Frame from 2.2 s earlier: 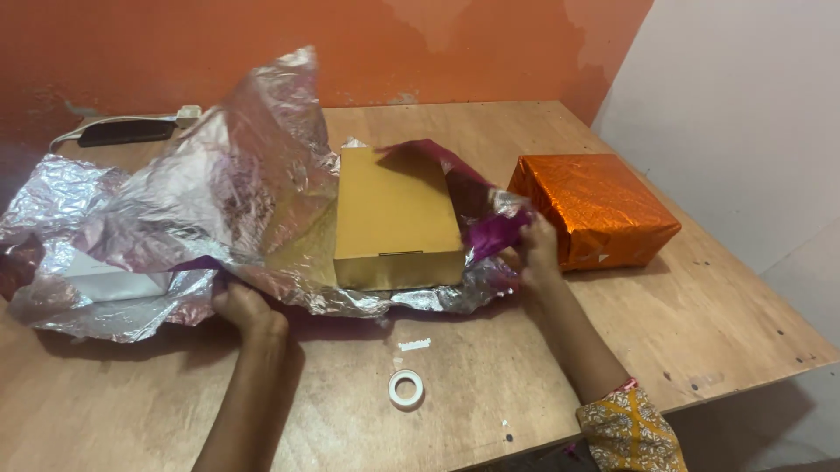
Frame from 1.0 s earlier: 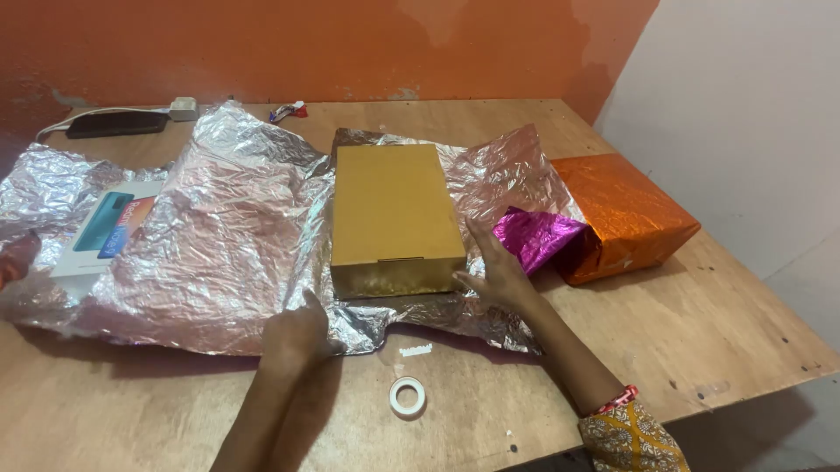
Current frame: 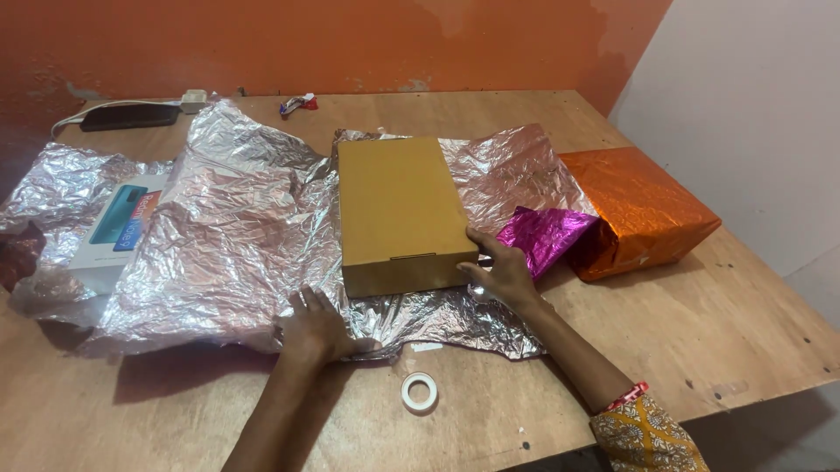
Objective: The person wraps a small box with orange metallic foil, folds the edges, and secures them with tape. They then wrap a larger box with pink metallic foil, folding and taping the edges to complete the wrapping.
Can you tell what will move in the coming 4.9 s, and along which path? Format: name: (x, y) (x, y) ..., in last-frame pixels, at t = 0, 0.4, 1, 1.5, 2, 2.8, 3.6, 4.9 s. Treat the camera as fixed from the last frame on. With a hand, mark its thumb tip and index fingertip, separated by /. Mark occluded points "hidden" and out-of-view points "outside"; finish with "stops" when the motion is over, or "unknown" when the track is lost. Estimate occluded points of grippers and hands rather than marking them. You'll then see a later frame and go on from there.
pink metallic foil sheet: (331, 239) (354, 242) (354, 242) (383, 249) (337, 247) (333, 247) (342, 248) (444, 254)
left hand: (378, 346)/(321, 291) (366, 268)/(321, 248) (353, 272)/(340, 253) (354, 271)/(347, 264) (235, 263)/(149, 240) (134, 298)/(119, 320) (119, 297)/(113, 288) (440, 213)/(443, 199)
right hand: (461, 270)/(469, 229) (475, 241)/(477, 220) (466, 251)/(469, 227) (501, 240)/(505, 229) (558, 235)/(590, 207) (587, 215)/(595, 200) (455, 267)/(461, 231) (449, 261)/(451, 246)

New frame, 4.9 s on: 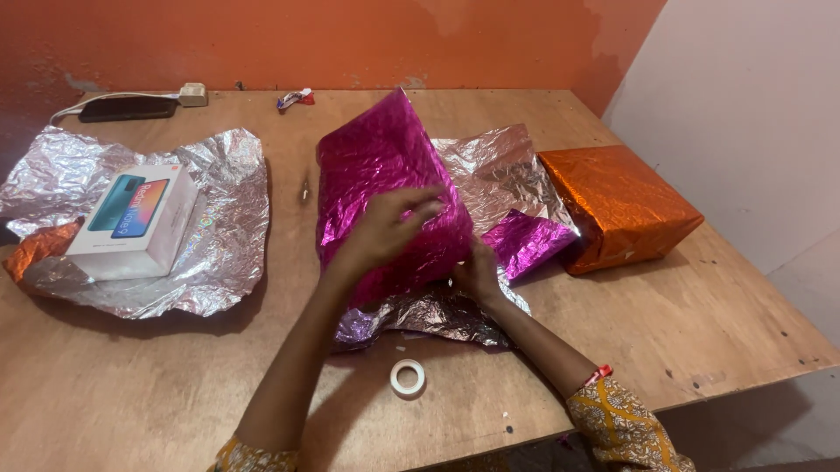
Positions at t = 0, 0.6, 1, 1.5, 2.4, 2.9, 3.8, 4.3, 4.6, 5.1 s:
pink metallic foil sheet: (423, 226) (416, 231) (415, 230) (407, 231) (410, 231) (407, 234) (410, 233) stops
tan cardboard box: hidden hidden hidden (409, 174) (418, 195) stops
left hand: (431, 202)/(436, 189) (299, 217)/(339, 224) (292, 212)/(340, 203) (303, 219)/(316, 243) (392, 274)/(392, 231) (423, 259)/(405, 222) (426, 258)/(412, 219) (423, 257)/(412, 223) (422, 269)/(415, 231) (417, 273)/(418, 235)
right hand: (442, 251)/(444, 237) (439, 263)/(449, 247) (446, 244)/(441, 248) (427, 261)/(432, 229) (424, 259)/(444, 212) (435, 275)/(433, 230) (524, 260)/(549, 260) (526, 246)/(534, 260) (527, 233)/(540, 239) (544, 214)/(541, 220)

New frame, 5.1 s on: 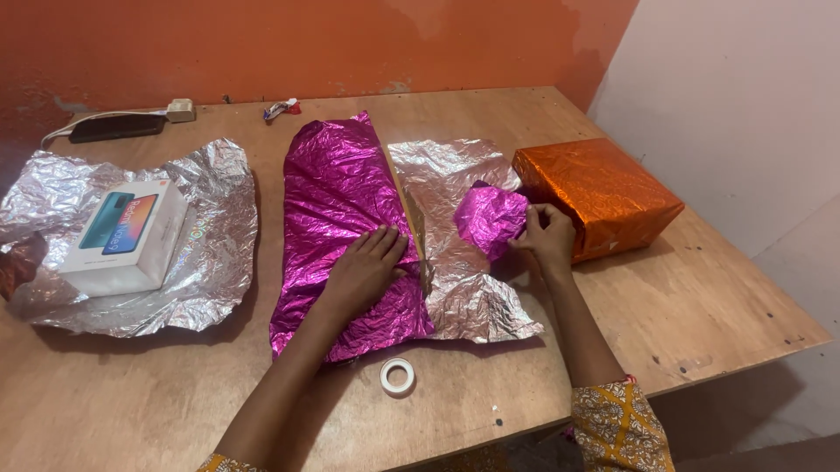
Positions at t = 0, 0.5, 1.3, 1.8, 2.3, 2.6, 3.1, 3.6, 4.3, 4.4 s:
pink metallic foil sheet: (399, 239) (398, 237) (362, 246) (363, 238) (403, 213) (410, 221) (404, 216) (414, 228) (420, 246) (418, 250)
left hand: (404, 273)/(403, 236) (406, 276)/(404, 237) (394, 273)/(385, 236) (312, 256)/(315, 255) (414, 258)/(409, 234) (385, 265)/(381, 241) (382, 246)/(380, 223) (402, 272)/(391, 242) (364, 246)/(352, 214) (371, 260)/(354, 224)
right hand: (525, 209)/(524, 215) (549, 203)/(529, 198) (412, 238)/(355, 222) (427, 161)/(363, 193) (466, 156)/(422, 175) (462, 210)/(441, 222) (415, 243)/(426, 227) (414, 289)/(431, 251) (462, 310)/(464, 274) (474, 310)/(470, 278)

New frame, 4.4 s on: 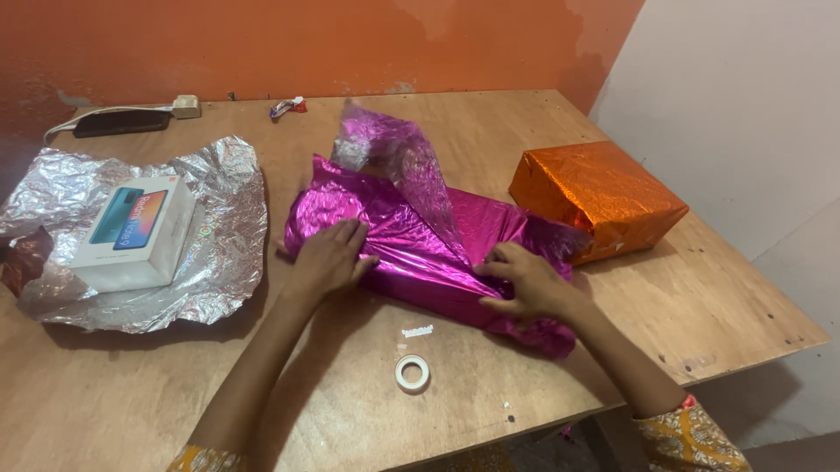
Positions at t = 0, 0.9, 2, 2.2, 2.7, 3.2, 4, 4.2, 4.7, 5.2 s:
pink metallic foil sheet: (427, 246) (439, 248) (427, 254) (428, 254) (418, 250) (414, 252) (407, 250) (404, 246) (414, 244) (416, 242)
left hand: (380, 255)/(364, 220) (389, 253)/(361, 212) (299, 268)/(308, 256) (329, 277)/(320, 229) (391, 293)/(378, 240) (390, 294)/(373, 243) (363, 278)/(367, 247) (361, 268)/(361, 250) (353, 237)/(356, 236) (350, 270)/(358, 260)
right hand: (481, 306)/(477, 274) (434, 234)/(441, 196) (413, 272)/(419, 249) (412, 268)/(416, 246) (429, 240)/(423, 219) (507, 228)/(515, 211) (483, 272)/(469, 238) (482, 276)/(465, 244) (408, 305)/(389, 262) (406, 303)/(394, 263)

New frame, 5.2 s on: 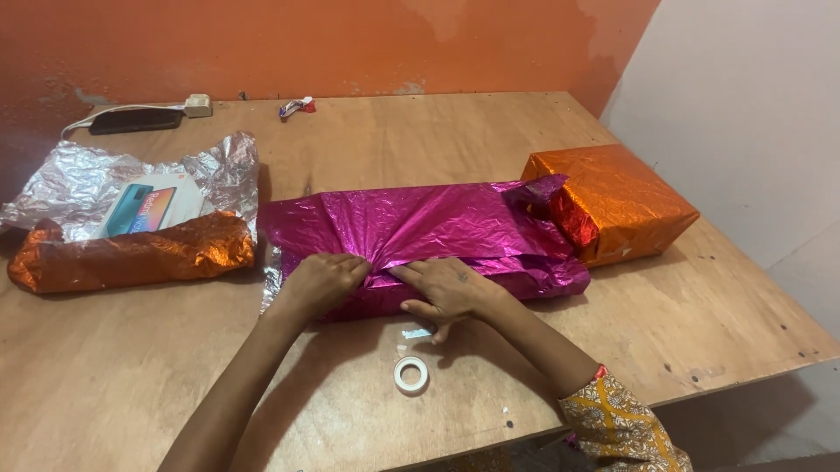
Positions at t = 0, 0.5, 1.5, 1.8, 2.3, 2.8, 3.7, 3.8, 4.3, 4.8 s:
small white tape roll: (411, 375) (411, 375) (411, 375) (411, 375) (412, 374) (379, 354) (348, 311) (339, 316) (341, 310) (333, 307)
left hand: (353, 273)/(361, 263) (344, 275)/(356, 266) (345, 296)/(355, 272) (347, 298)/(354, 271) (346, 297)/(354, 273) (360, 329)/(348, 276) (332, 300)/(340, 285) (332, 299)/(338, 283) (342, 308)/(333, 284) (337, 312)/(340, 289)
right hand: (408, 307)/(398, 266) (489, 281)/(479, 244) (427, 330)/(422, 317) (405, 352)/(407, 339) (406, 350)/(412, 341) (385, 327)/(380, 320) (354, 294)/(351, 288) (350, 294)/(343, 289) (350, 284)/(342, 271) (346, 285)/(332, 270)

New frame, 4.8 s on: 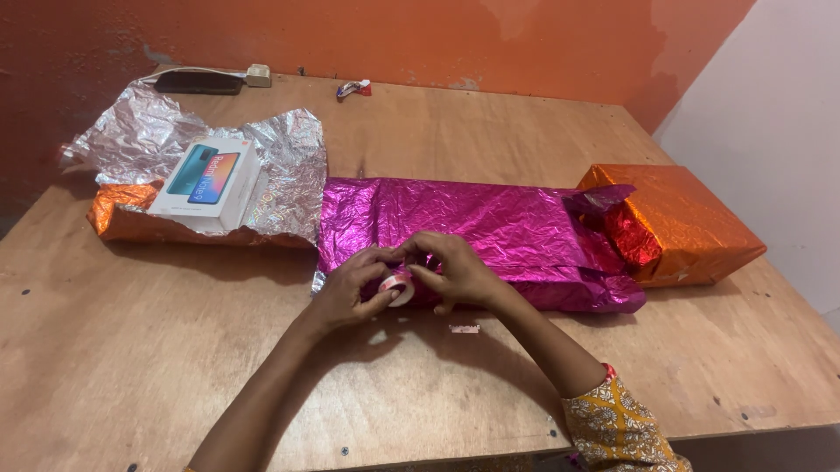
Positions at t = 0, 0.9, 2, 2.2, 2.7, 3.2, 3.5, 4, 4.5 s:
razor blade: (466, 329) (466, 329) (466, 329) (466, 329) (466, 329) (466, 329) (461, 332) (464, 320) (403, 259)
left hand: (395, 295)/(397, 273) (400, 294)/(392, 286) (397, 309)/(397, 270) (396, 312)/(396, 269) (401, 309)/(390, 274) (401, 314)/(389, 300) (398, 318)/(388, 308) (400, 317)/(399, 297) (398, 318)/(390, 302)
right hand: (408, 269)/(397, 253) (411, 258)/(403, 244) (408, 256)/(399, 236) (413, 259)/(393, 230) (425, 276)/(401, 230) (473, 326)/(477, 319) (469, 329)/(476, 325) (466, 319)/(467, 317) (412, 264)/(408, 255)

